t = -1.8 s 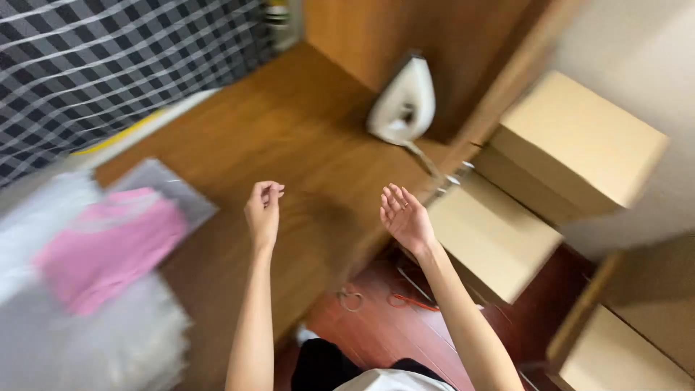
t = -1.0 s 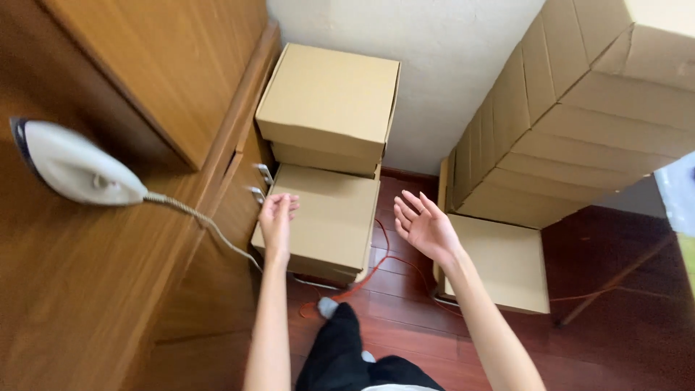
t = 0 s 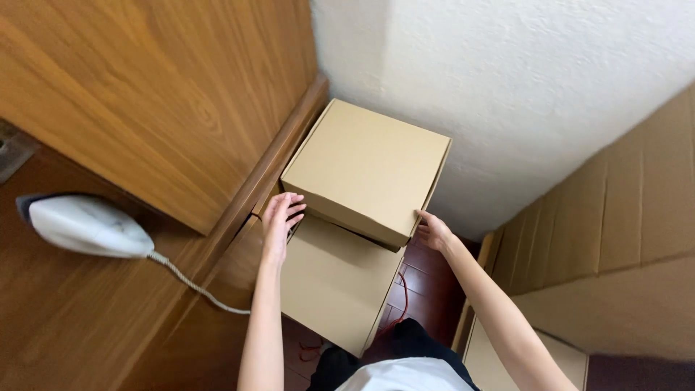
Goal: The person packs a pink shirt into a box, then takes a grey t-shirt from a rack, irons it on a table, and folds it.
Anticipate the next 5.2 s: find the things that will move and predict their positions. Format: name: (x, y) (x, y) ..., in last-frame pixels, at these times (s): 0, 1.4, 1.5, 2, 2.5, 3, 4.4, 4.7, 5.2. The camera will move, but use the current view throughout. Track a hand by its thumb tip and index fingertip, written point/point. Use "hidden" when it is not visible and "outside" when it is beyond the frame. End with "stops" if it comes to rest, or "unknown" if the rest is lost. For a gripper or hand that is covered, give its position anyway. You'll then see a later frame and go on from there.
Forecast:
brown cardboard box with hinged lid: (367, 168) outside outside outside outside outside outside outside outside
left hand: (288, 194)/(294, 194) outside outside outside outside outside outside outside outside
right hand: (414, 207)/(426, 217) (340, 338)/(361, 343) (302, 388)/(325, 386) outside outside/(80, 370) outside/(52, 317) outside outside outside

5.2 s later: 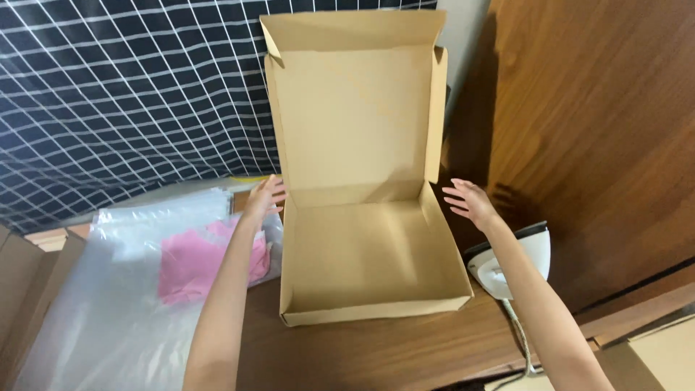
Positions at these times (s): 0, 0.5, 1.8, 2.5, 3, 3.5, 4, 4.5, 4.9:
brown cardboard box with hinged lid: (364, 212) (367, 239) stops
pink shirt in clear plastic bag: (212, 261) (212, 261) (209, 257) (202, 263) (178, 262) (321, 257) (376, 275) (364, 256) (348, 247)
left hand: (273, 174)/(279, 179) (297, 278)/(296, 260) (160, 266)/(133, 272) (138, 262)/(133, 268) (104, 274)/(108, 274) (245, 247)/(245, 240) (316, 260)/(318, 260) (299, 247)/(301, 246) (285, 240)/(286, 239)
right hand: (456, 182)/(453, 180) (442, 256)/(443, 247) (247, 258)/(247, 252) (247, 245)/(274, 231) (222, 226)/(235, 228) (379, 228)/(371, 235) (427, 248)/(427, 251) (423, 240)/(423, 241) (409, 233)/(409, 236)

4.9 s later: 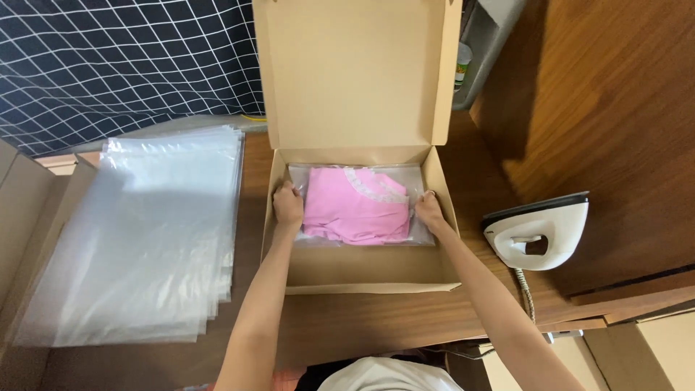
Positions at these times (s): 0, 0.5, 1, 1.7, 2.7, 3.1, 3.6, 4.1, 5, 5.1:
brown cardboard box with hinged lid: (358, 174) (358, 174) (354, 170) (365, 222) (365, 226) (363, 214) (364, 221) (362, 221) (362, 225) (364, 229)
left hand: (292, 191)/(293, 191) (268, 125)/(259, 132) (267, 141)/(263, 142) (256, 198)/(268, 200) (270, 262)/(263, 267) (281, 242)/(267, 251) (277, 249)/(274, 268) (272, 251)/(264, 272) (266, 265)/(256, 272) (269, 271)/(255, 276)
right hand: (422, 197)/(422, 199) (447, 125)/(455, 128) (432, 141)/(436, 141) (482, 184)/(461, 180) (454, 247)/(457, 240) (445, 226)/(449, 222) (444, 229)/(456, 240) (447, 234)/(458, 241) (454, 257)/(454, 249) (459, 258)/(451, 265)

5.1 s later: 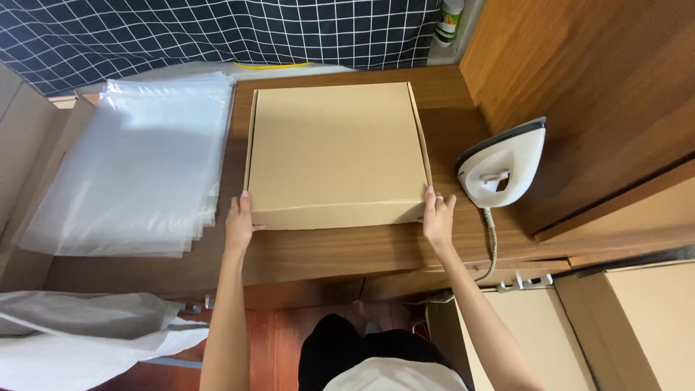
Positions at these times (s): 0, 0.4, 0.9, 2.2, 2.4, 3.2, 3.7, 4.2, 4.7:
brown cardboard box with hinged lid: (337, 154) (345, 179) (388, 256) outside outside (544, 370) (552, 380) stops
left hand: (246, 186)/(237, 198) (251, 220)/(245, 226) (259, 297)/(278, 286) (545, 332)/(546, 324) (518, 331)/(521, 324) (482, 341)/(489, 333) (389, 373)/(397, 356) outside outside
right hand: (428, 188)/(423, 200) (438, 218)/(450, 222) (490, 376)/(484, 363) outside outside outside outside outside outside

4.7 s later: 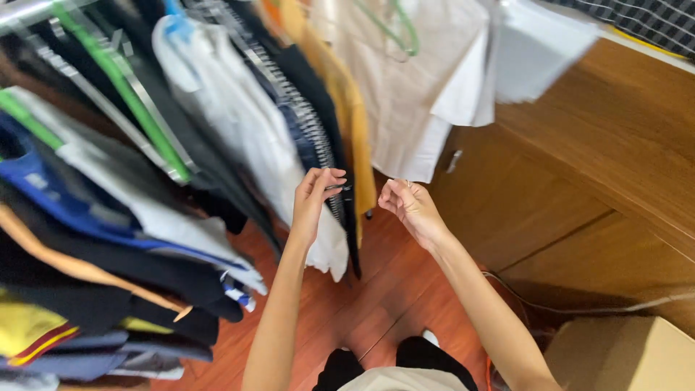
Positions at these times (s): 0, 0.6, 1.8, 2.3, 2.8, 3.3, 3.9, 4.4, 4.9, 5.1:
grey t-shirt with black logo: (152, 206) (152, 206) (122, 188) (144, 195) (177, 200) (261, 241) (269, 223) (318, 245) (431, 295) (504, 322)
left hand: (327, 170)/(335, 183) (179, 208)/(203, 224) (181, 216)/(174, 207) (148, 171)/(120, 156) (191, 169)/(170, 168) (182, 170)/(204, 192) (248, 171)/(242, 154) (324, 205)/(322, 189) (444, 253)/(451, 238) (513, 256)/(527, 242)
right hand: (391, 179)/(391, 199) (293, 171)/(308, 208) (118, 192)/(127, 189) (181, 193)/(189, 192) (220, 199)/(222, 201) (256, 193)/(262, 199) (285, 158)/(286, 162) (344, 211)/(353, 215) (479, 268)/(478, 265) (563, 297)/(558, 293)

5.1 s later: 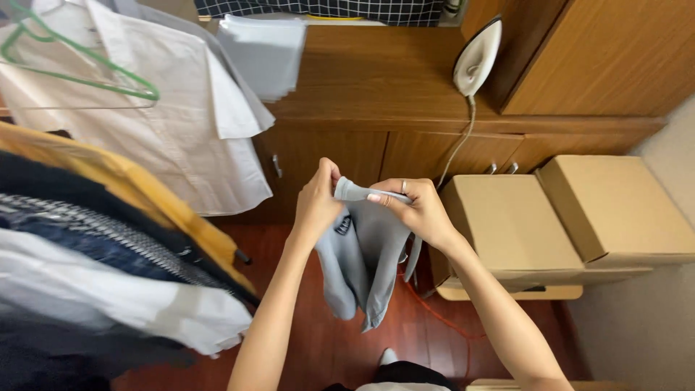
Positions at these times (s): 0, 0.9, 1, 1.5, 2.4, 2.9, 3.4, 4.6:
grey t-shirt with black logo: (367, 244) (399, 171) (389, 162) (337, 121) (377, 81) (377, 81) (367, 72) (364, 76)
left hand: (338, 197)/(335, 180) (308, 144)/(308, 135) (302, 132)/(307, 113) (289, 78)/(292, 69) (322, 42)/(329, 32) (322, 48)/(327, 38) (318, 31)/(322, 19) (343, 48)/(337, 42)
right hand: (370, 196)/(365, 195) (483, 126)/(486, 121) (478, 117)/(479, 114) (433, 91)/(428, 88) (444, 54)/(440, 55) (437, 46)/(431, 45) (428, 41)/(425, 41) (385, 50)/(388, 40)

